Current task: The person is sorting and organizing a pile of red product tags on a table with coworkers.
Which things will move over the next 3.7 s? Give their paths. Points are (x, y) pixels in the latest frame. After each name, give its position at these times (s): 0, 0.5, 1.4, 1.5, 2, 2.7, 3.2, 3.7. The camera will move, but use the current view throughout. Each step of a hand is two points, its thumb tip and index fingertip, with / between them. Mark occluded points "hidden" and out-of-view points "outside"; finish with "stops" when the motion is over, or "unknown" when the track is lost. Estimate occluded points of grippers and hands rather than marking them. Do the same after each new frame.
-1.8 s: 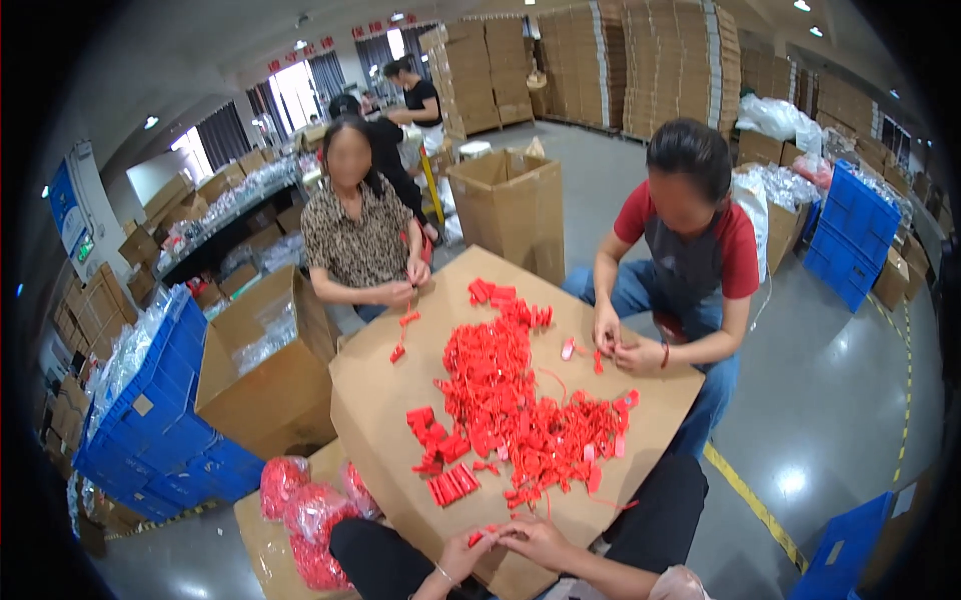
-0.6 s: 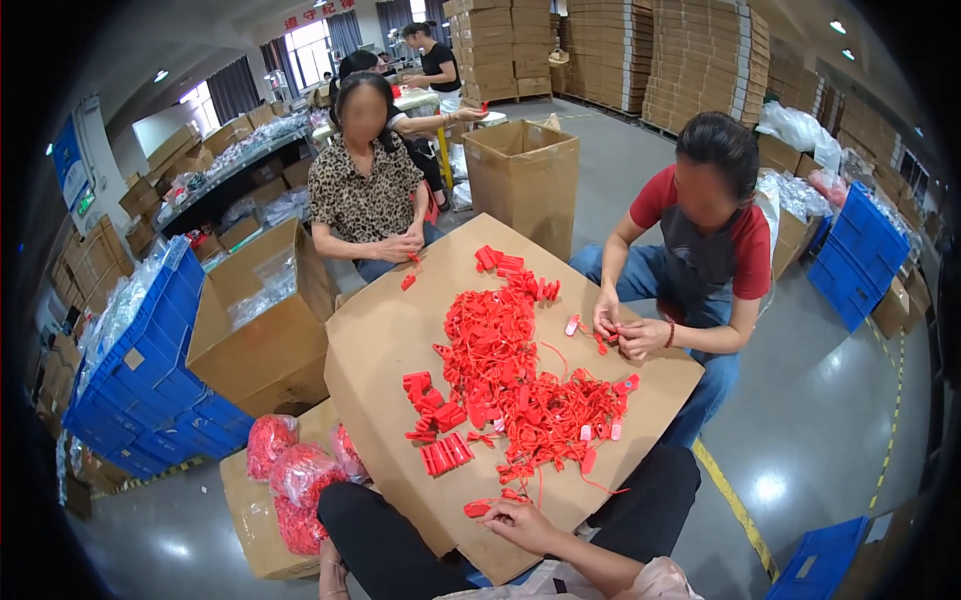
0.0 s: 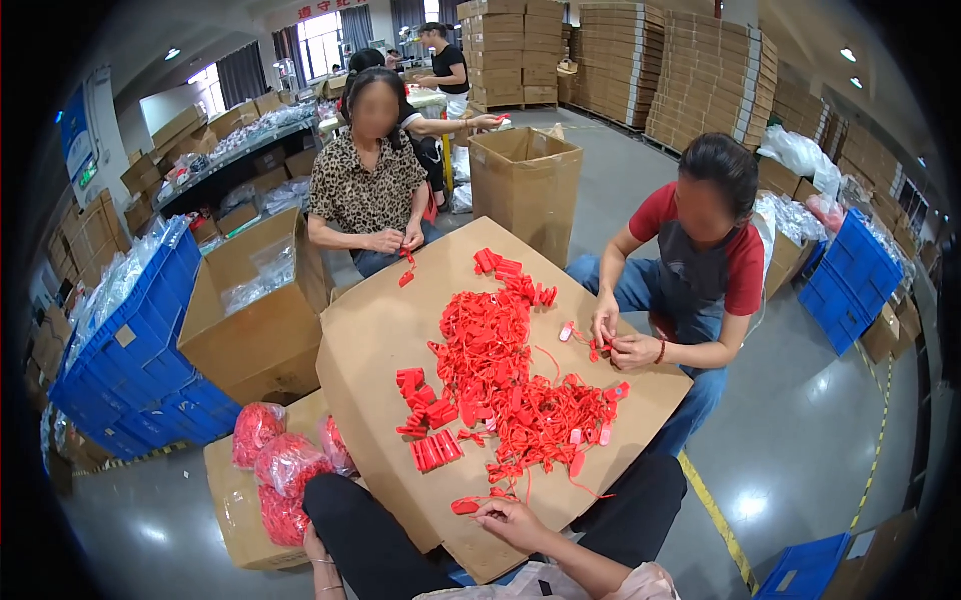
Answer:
left hand: (309, 520)/(319, 513) (311, 521)/(325, 512) (324, 534)/(330, 538) (329, 533)/(336, 537) (335, 530)/(349, 531) (345, 437)/(338, 427) (501, 507)/(492, 501) (493, 498)/(489, 499)
right hand: (481, 521)/(479, 518) (482, 522)/(481, 520) (474, 525)/(473, 522) (477, 525)/(477, 522) (476, 524)/(476, 522) (477, 538)/(475, 537) (496, 516)/(495, 509) (499, 501)/(499, 496)

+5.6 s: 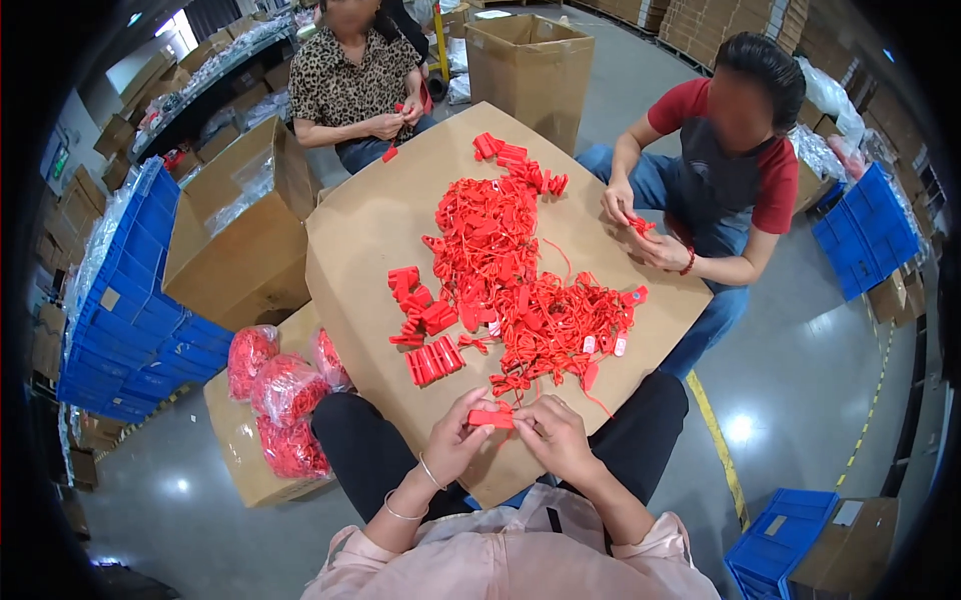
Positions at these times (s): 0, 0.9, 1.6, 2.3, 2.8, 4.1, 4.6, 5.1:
red plastic tag with cord: (491, 418) (493, 426) (500, 424) (512, 418) (507, 418) (504, 425) (499, 448) (511, 463)
left hand: (489, 429)/(484, 391) (499, 439)/(495, 392) (513, 431)/(509, 391) (515, 420)/(519, 419) (500, 427)/(502, 409) (495, 426)/(502, 433) (497, 443)/(508, 440) (503, 459)/(511, 453)
right hand: (520, 423)/(524, 418) (508, 431)/(509, 423) (516, 431)/(517, 428) (531, 423)/(531, 422) (552, 415)/(550, 418) (508, 463)/(504, 454) (511, 448)/(505, 446) (521, 438)/(514, 436)

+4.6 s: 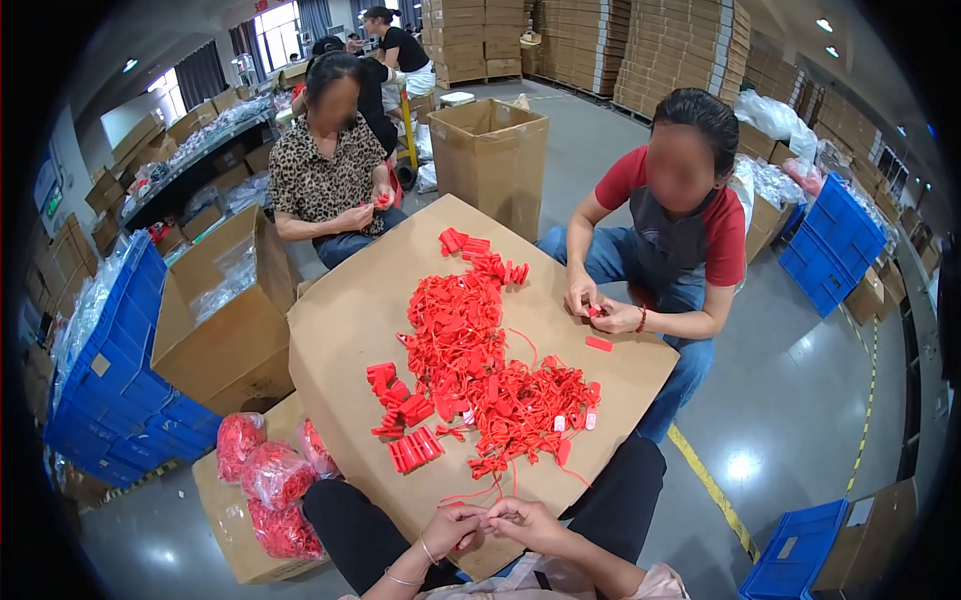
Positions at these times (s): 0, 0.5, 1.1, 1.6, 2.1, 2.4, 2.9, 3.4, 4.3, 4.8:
red plastic tag with cord: (483, 522) (496, 535) (479, 497) (477, 492) (480, 491) (478, 496) (481, 508) (485, 524) stops
left hand: (480, 518)/(491, 515) (487, 532)/(494, 525) (461, 498)/(472, 502) (460, 491)/(470, 494) (471, 494)/(474, 496) (473, 496)/(475, 498) (474, 507)/(474, 503) (475, 515)/(475, 513) (475, 508)/(477, 507) (480, 511)/(484, 518)
right hand: (493, 521)/(487, 520) (502, 511)/(495, 510) (486, 505)/(481, 504) (491, 505)/(489, 499) (491, 505)/(489, 493) (490, 503)/(490, 493) (489, 503)/(490, 497) stops

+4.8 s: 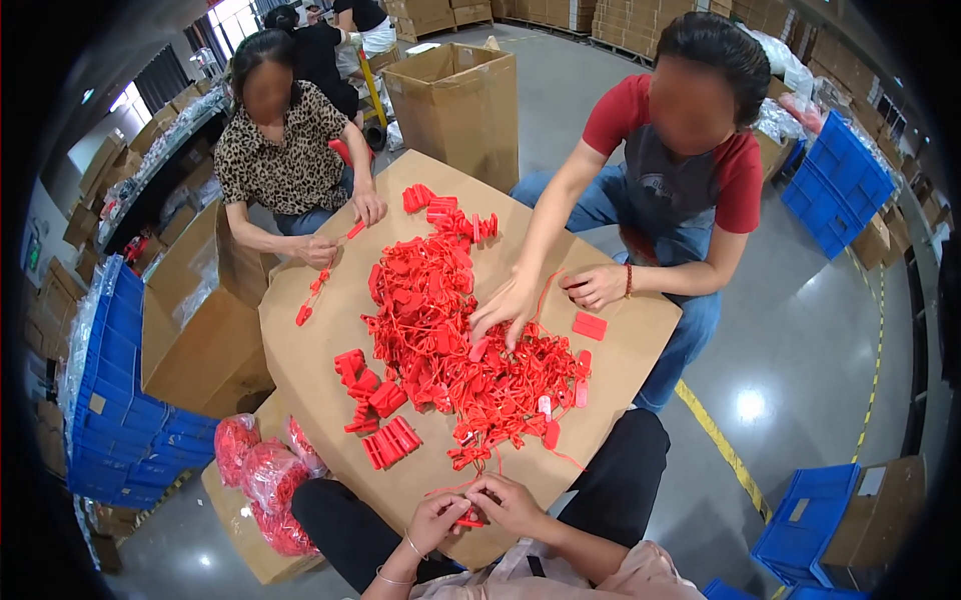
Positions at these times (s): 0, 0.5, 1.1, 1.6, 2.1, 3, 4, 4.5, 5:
red plastic tag with cord: (470, 519) (453, 512) (459, 527) (467, 532) (482, 495) (461, 496) (466, 492) (445, 493) (421, 486)
left hand: (467, 505)/(472, 511) (442, 496)/(452, 497) (440, 503)/(447, 508) (455, 523)/(457, 530) (465, 528)/(468, 519) (454, 507)/(464, 490) (455, 495)/(450, 485) (439, 499)/(438, 484) (403, 493)/(404, 482)
right hand: (475, 498)/(474, 495) (467, 502)/(460, 493) (475, 527)/(466, 519) (484, 531)/(475, 524) (498, 496)/(497, 488) (486, 489)/(483, 483) (479, 498)/(479, 486) (474, 499)/(471, 481) (472, 532)/(465, 522)

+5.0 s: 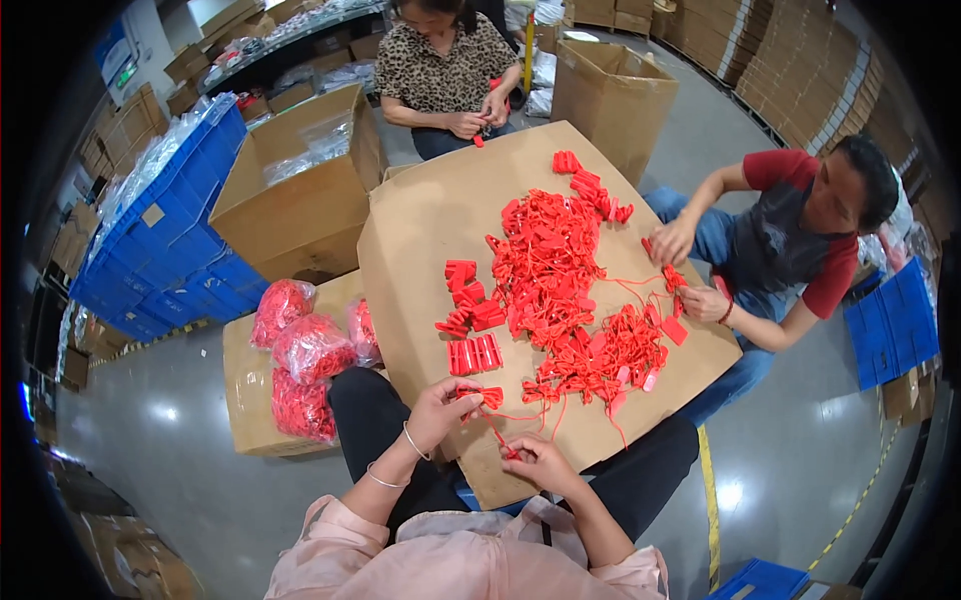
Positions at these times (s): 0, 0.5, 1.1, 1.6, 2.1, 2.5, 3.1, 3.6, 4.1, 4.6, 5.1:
red plastic tag with cord: (488, 402) (502, 424) (512, 438) (530, 404) (613, 26) hidden hidden hidden hidden hidden hidden
small red plastic tag cover: hidden hidden hidden hidden hidden (449, 359) (424, 362) (412, 367) (413, 371) (419, 367) (424, 374)
left hand: (478, 398)/(481, 390) (492, 436)/(494, 431) (509, 438)/(516, 431) (453, 387)/(460, 389) (444, 383)/(446, 388) (455, 363)/(447, 352) (430, 358)/(428, 362) (423, 359)/(420, 373) (427, 359)/(422, 370) (434, 358)/(430, 357) (439, 367)/(432, 365)
right hand: (506, 465)/(504, 454) (528, 412)/(525, 407) (527, 428)/(522, 433) (553, 397)/(540, 406) (538, 241)/(523, 235) (527, 443)/(524, 423) (521, 445)/(518, 424) unknown

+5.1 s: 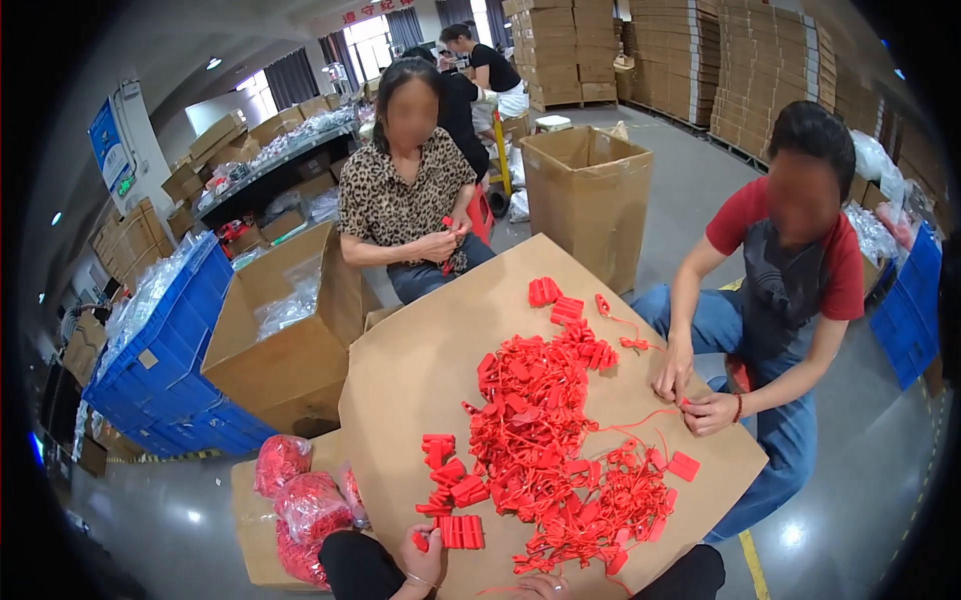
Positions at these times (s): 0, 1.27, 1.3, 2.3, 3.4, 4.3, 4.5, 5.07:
small red plastic tag cover: (420, 540) hidden hidden hidden (350, 563) (490, 585) (504, 576) (539, 537)
red plastic tag with cord: hidden hidden hidden hidden (560, 549) (547, 577) (539, 579) (576, 599)
left hand: (436, 532)/(429, 531) (328, 536)/(334, 537) (332, 534)/(338, 535) (469, 478)/(473, 479) (365, 557)/(370, 555) (505, 587)/(512, 596) (522, 572)/(530, 582) (550, 540)/(554, 520)
right hand: outside/(526, 590) (538, 587)/(531, 582) (540, 586)/(533, 581) (719, 405)/(727, 387) (589, 562)/(601, 538) outside outside outside

